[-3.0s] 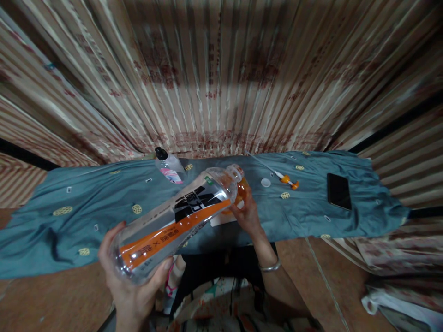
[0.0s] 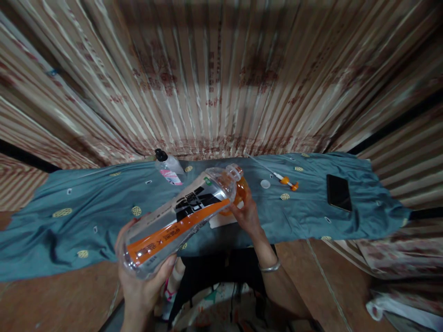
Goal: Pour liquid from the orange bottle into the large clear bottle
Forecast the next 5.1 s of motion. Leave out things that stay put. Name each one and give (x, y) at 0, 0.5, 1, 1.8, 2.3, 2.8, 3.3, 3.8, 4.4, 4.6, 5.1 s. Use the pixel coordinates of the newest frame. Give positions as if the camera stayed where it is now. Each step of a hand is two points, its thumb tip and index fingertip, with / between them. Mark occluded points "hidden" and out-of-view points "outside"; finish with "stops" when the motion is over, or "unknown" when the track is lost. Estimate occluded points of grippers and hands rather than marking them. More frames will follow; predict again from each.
large clear bottle with orange and silver label: hidden (180, 216) (177, 222) (173, 225) (173, 227) (174, 227) (174, 230) stops

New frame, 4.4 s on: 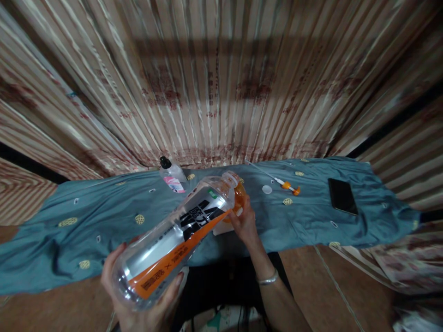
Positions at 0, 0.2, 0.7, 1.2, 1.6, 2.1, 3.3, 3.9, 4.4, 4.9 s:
left hand: (171, 267)/(121, 247) (173, 266)/(121, 249) (173, 267)/(122, 248) (174, 268)/(123, 248) (175, 269)/(123, 248) (185, 264)/(127, 246) (186, 263)/(127, 245) (182, 262)/(125, 241) stops

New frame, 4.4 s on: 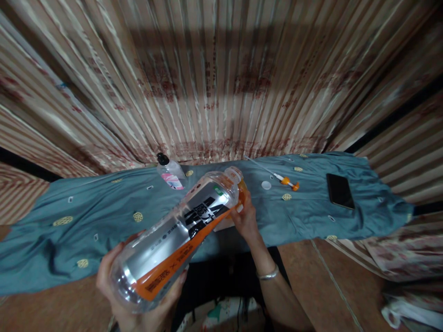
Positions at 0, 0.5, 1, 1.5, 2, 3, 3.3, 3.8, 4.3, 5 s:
left hand: (181, 261)/(123, 245) (181, 261)/(122, 247) (182, 259)/(125, 243) (184, 262)/(122, 245) (180, 262)/(119, 248) (182, 261)/(119, 246) (181, 264)/(115, 249) (179, 272)/(116, 248) (182, 265)/(116, 249) (183, 264)/(119, 249)

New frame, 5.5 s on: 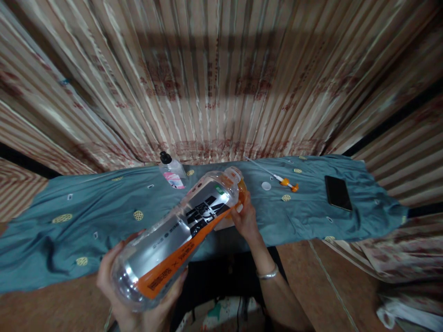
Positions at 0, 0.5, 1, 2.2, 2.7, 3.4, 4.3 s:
left hand: (181, 263)/(121, 244) (182, 262)/(123, 245) (181, 261)/(115, 241) (180, 261)/(116, 239) (182, 258)/(122, 237) (182, 258)/(125, 240) (180, 256)/(127, 236)

